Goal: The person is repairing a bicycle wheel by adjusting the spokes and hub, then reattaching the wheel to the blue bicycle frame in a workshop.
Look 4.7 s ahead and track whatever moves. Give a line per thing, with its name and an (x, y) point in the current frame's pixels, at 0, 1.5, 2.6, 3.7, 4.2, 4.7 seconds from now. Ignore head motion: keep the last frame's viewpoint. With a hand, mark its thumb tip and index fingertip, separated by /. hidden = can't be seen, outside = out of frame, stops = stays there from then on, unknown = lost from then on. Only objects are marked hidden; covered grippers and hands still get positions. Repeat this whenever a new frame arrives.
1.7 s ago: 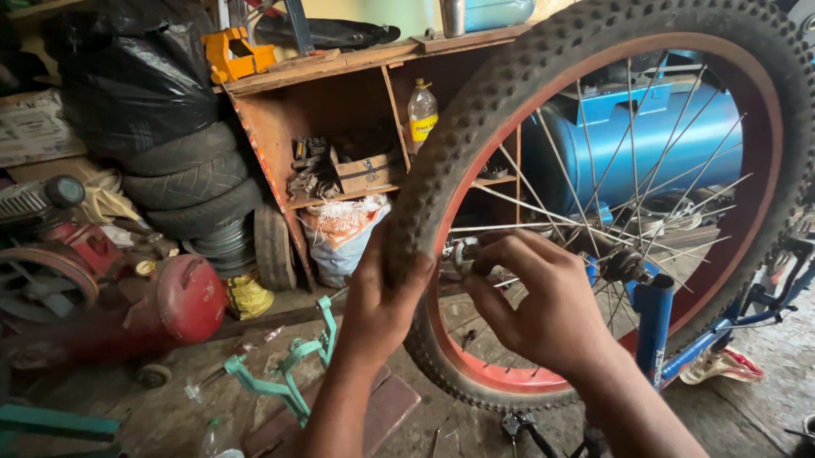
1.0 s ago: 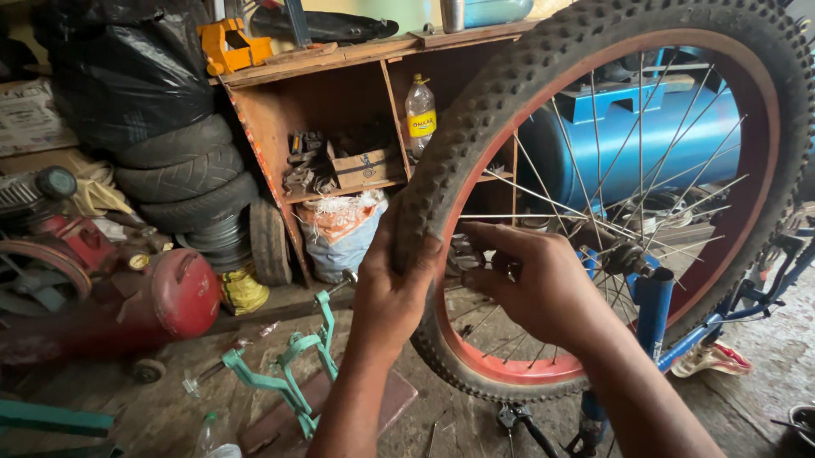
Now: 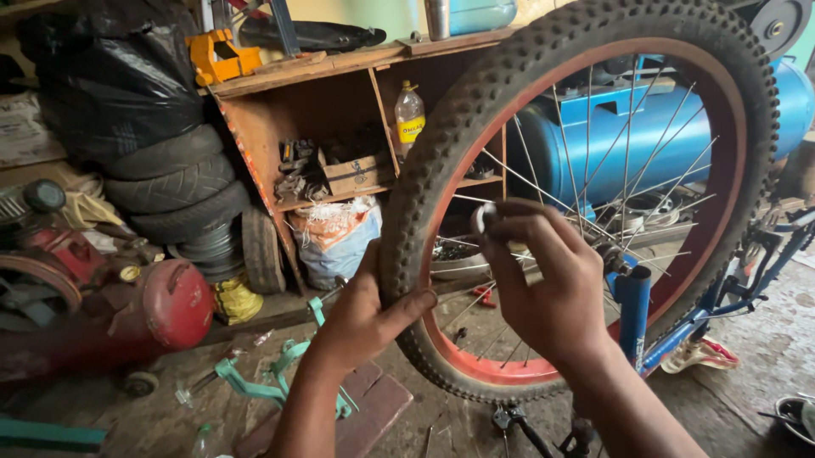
bicycle wheel with red rim and knobby tire: (586, 210) (580, 206) (576, 206) (574, 205) (567, 204) (575, 206)
small round metal spoke wrench: (485, 220) (447, 244) (440, 245) (435, 260) (433, 260) (436, 268)
left hand: (435, 293)/(414, 238) (419, 237)/(393, 199) (402, 252)/(393, 205) (412, 276)/(390, 211) stops
right hand: (489, 240)/(498, 236) (441, 260)/(448, 205) (447, 264)/(443, 248) (445, 282)/(439, 261) (444, 279)/(430, 231) (437, 267)/(427, 249)

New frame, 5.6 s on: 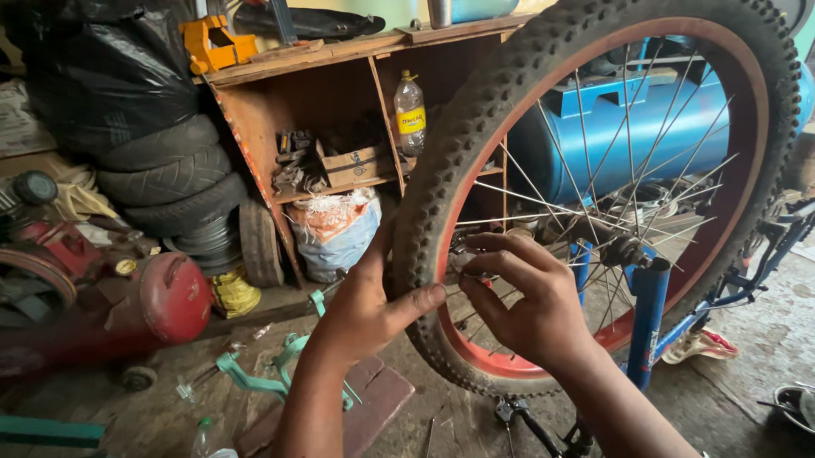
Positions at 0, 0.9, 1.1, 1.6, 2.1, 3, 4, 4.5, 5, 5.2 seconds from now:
small round metal spoke wrench: (461, 257) (464, 267) (468, 267) (463, 253) (462, 255) (469, 248) (474, 255) (501, 239) (463, 242) (464, 247)
left hand: (447, 294)/(413, 205) (449, 291)/(417, 204) (447, 290)/(412, 203) (444, 275)/(408, 191) (438, 271)/(401, 192) (345, 296)/(305, 254) (393, 272)/(334, 227) (450, 252)/(400, 196) (419, 243)/(409, 205) (419, 241)/(407, 203)
right hand: (464, 282)/(470, 264) (468, 278)/(465, 249) (458, 291)/(456, 241) (465, 279)/(472, 269) (446, 279)/(463, 232) (477, 257)/(474, 238) (477, 253)/(481, 243) (497, 266)/(514, 251) (459, 274)/(464, 258) (456, 274)/(472, 229)

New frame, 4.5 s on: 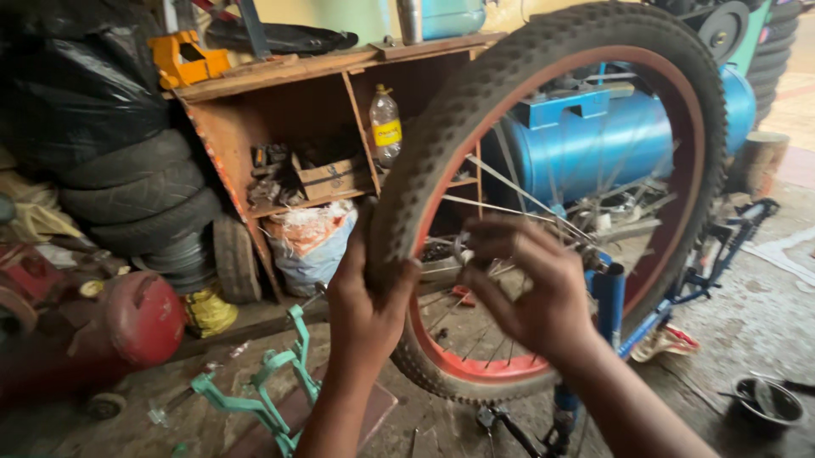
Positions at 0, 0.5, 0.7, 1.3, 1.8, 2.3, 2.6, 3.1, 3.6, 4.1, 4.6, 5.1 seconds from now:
small round metal spoke wrench: (463, 248) (431, 251) (431, 256) (431, 260) (486, 260) (444, 292) (440, 299) (435, 257) (427, 260) (437, 267) (438, 256) (456, 221)
left hand: (417, 262)/(368, 209) (387, 254)/(378, 217) (386, 252)/(376, 216) (389, 253)/(373, 217) (387, 257)/(347, 217) (457, 306)/(439, 294) (433, 296)/(431, 275) (397, 282)/(377, 245) (395, 287)/(384, 251) (402, 283)/(379, 247) (397, 272)/(374, 237) (392, 272)/(359, 227)
right hand: (461, 274)/(475, 259) (428, 282)/(432, 267) (426, 283)/(439, 239) (424, 279)/(418, 231) (463, 259)/(467, 228) (457, 307)/(437, 272) (448, 340)/(434, 289) (436, 292)/(435, 267) (427, 291)/(426, 266) (444, 273)/(433, 245) (430, 282)/(434, 227) (462, 233)/(470, 228)

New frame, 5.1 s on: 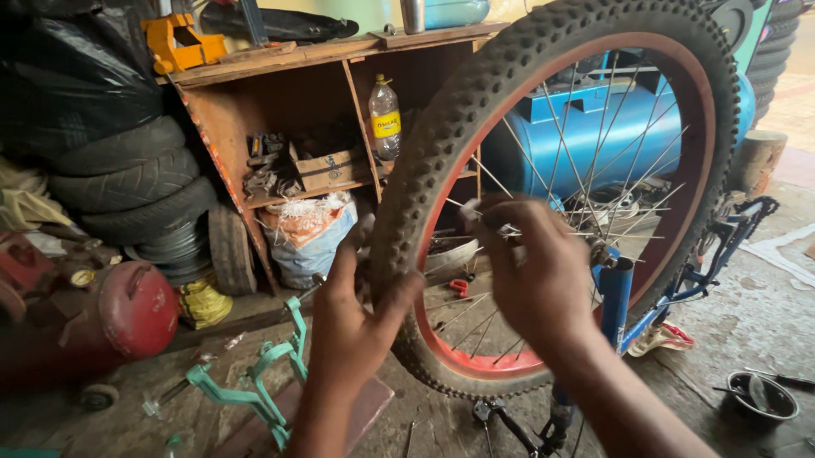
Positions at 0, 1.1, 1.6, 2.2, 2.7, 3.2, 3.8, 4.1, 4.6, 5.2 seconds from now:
small round metal spoke wrench: (471, 214) (441, 238) (444, 240) (436, 273) (440, 276) (438, 276) (441, 263) (443, 262) (494, 211) (443, 249)
left hand: (405, 266)/(369, 218) (406, 265)/(378, 218) (407, 267)/(379, 220) (411, 292)/(380, 227) (414, 291)/(381, 224) (419, 293)/(380, 225) (414, 274)/(379, 219) (413, 268)/(367, 212) (418, 303)/(381, 230) (419, 275)/(393, 232)
right hand: (476, 226)/(486, 221) (452, 252)/(450, 232) (444, 253)/(446, 236) (436, 297)/(447, 269) (438, 304)/(432, 252) (447, 284)/(441, 256) (436, 277)/(447, 240) (431, 279)/(444, 240) (507, 207)/(499, 204) (452, 272)/(447, 250)

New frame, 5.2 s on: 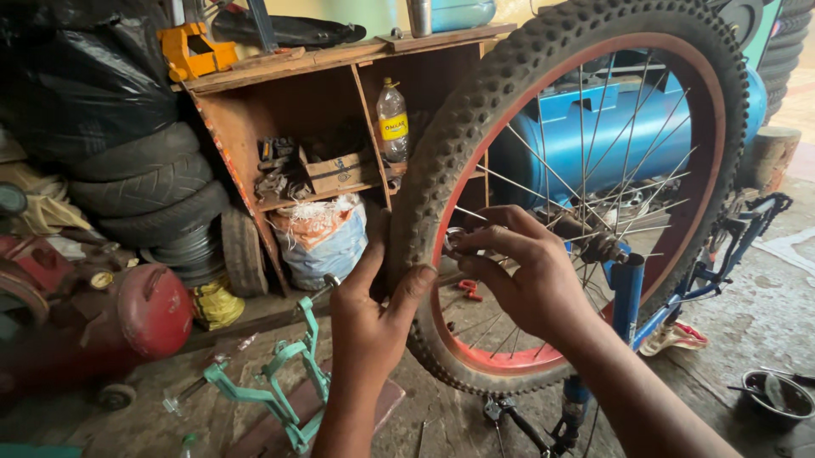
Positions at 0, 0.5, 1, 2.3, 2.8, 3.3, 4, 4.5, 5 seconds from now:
small round metal spoke wrench: (455, 242) (452, 240) (456, 259) (459, 264) (456, 252) (451, 254) (460, 250) stops
left hand: (432, 266)/(406, 226) (427, 264)/(390, 212) (428, 272)/(400, 226) (435, 301)/(404, 231) (421, 279)/(400, 227) (423, 279)/(398, 223) (429, 276)/(402, 220) stops
right hand: (464, 264)/(459, 243) (454, 259)/(454, 245) (463, 276)/(461, 261) (459, 290)/(461, 273) (449, 270)/(447, 255) (439, 266)/(443, 240) (454, 276)/(459, 217) (458, 274)/(460, 217) (446, 272)/(460, 229)

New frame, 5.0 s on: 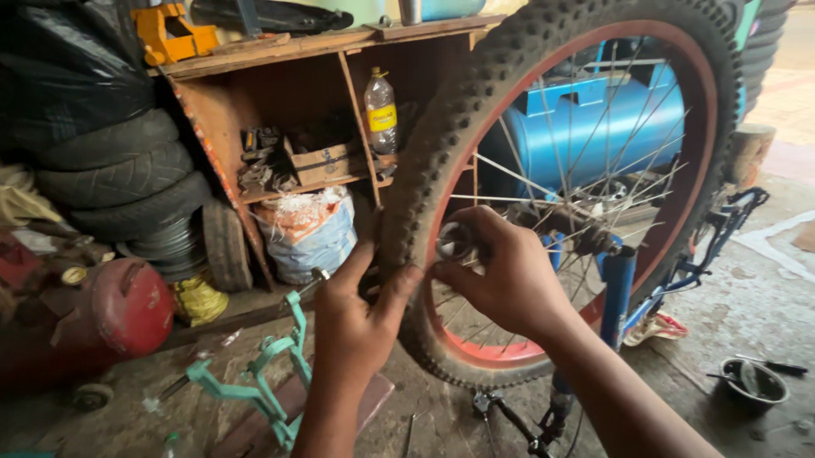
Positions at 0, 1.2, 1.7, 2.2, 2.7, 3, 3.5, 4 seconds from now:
small round metal spoke wrench: (455, 242) (497, 188) (450, 234) (448, 241) (458, 240) (454, 234) (449, 233) (473, 197)
left hand: (419, 267)/(390, 216) (435, 293)/(399, 219) (426, 263)/(400, 218) (430, 258)/(411, 232) (430, 263)/(406, 263) (424, 256)/(396, 215) (418, 268)/(417, 226) (418, 266)/(397, 209)
right hand: (439, 267)/(453, 223) (501, 209)/(507, 198) (458, 258)/(458, 236) (447, 257)/(453, 241) (451, 238)/(492, 187) (446, 235)/(481, 184) (452, 252)/(449, 200) (471, 209)/(478, 202)

